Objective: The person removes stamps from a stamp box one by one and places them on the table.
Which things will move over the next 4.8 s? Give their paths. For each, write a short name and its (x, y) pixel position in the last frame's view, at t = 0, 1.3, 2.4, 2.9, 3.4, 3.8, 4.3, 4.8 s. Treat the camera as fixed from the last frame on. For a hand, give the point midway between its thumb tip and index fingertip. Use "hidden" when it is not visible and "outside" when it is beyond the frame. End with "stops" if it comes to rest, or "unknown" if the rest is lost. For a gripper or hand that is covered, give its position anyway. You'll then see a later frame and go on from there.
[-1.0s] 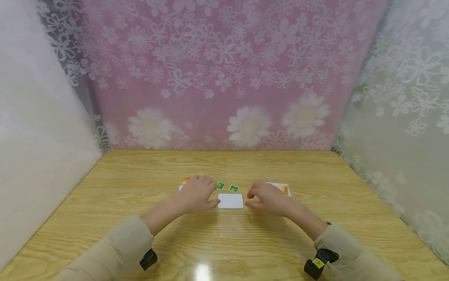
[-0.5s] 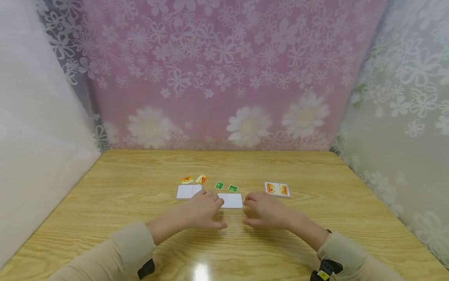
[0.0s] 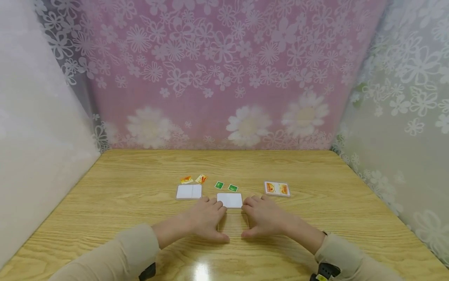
clear plastic box lid: (235, 226) (236, 220) (233, 207) (231, 202) stops
left hand: (231, 225) (230, 221) (228, 207) (228, 202) stops
right hand: (248, 223) (247, 221) (243, 206) (242, 201) stops

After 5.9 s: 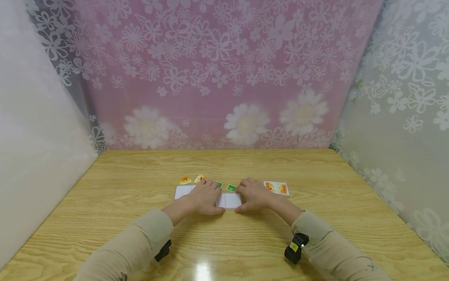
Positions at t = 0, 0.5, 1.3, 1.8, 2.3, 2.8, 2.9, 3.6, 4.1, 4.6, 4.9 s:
left hand: (226, 201) (227, 200) (231, 192) (241, 190) (259, 185) (270, 185) (271, 187) (273, 191) stops
right hand: (240, 201) (240, 201) (246, 195) (262, 188) (275, 184) (281, 185) (282, 186) (282, 189) stops

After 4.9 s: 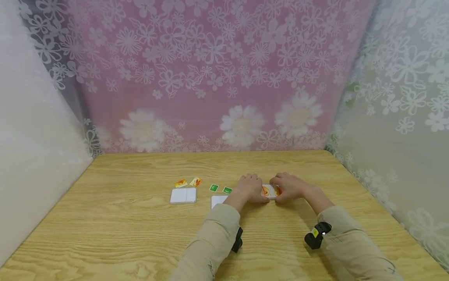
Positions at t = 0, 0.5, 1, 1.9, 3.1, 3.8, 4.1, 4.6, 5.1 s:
clear plastic box lid: (271, 191) (270, 191) (270, 191) (270, 190) (273, 192) (277, 202) (278, 209) (274, 216) (275, 217)
right hand: (277, 191) (276, 192) (276, 192) (277, 191) (287, 190) (283, 200) (284, 207) (281, 215) (281, 214)

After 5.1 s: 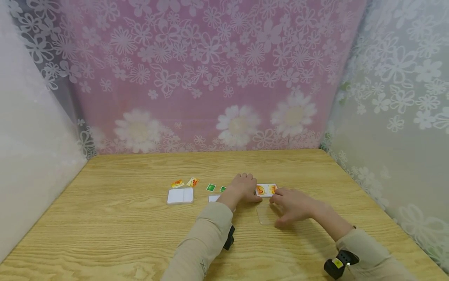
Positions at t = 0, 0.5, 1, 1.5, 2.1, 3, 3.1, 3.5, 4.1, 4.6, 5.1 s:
right hand: (277, 212) (281, 193) (282, 184) (278, 186) (276, 188) (277, 187) (276, 187) (277, 186) (278, 185) (279, 183) (281, 184)

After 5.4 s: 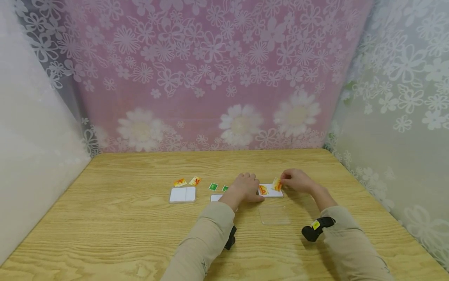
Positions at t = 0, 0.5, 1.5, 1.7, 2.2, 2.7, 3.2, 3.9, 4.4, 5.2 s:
yellow and red stamp: (277, 184) (275, 181) (274, 177) (273, 177) (273, 177) (272, 177) (272, 178) (272, 179) (272, 179) hidden
right hand: (285, 181) (286, 178) (283, 174) (283, 175) (282, 176) (282, 176) (281, 177) (281, 174) (278, 176) (269, 185)

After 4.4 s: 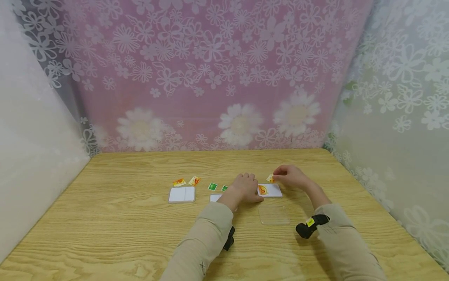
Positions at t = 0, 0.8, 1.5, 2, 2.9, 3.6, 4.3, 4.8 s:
yellow and red stamp: (262, 190) (262, 190) (262, 189) (262, 188) (263, 186) (265, 185) (266, 179) (264, 171)
right hand: (277, 176) (268, 184) (267, 188) (267, 187) (269, 184) (274, 183) (276, 177) (274, 171)

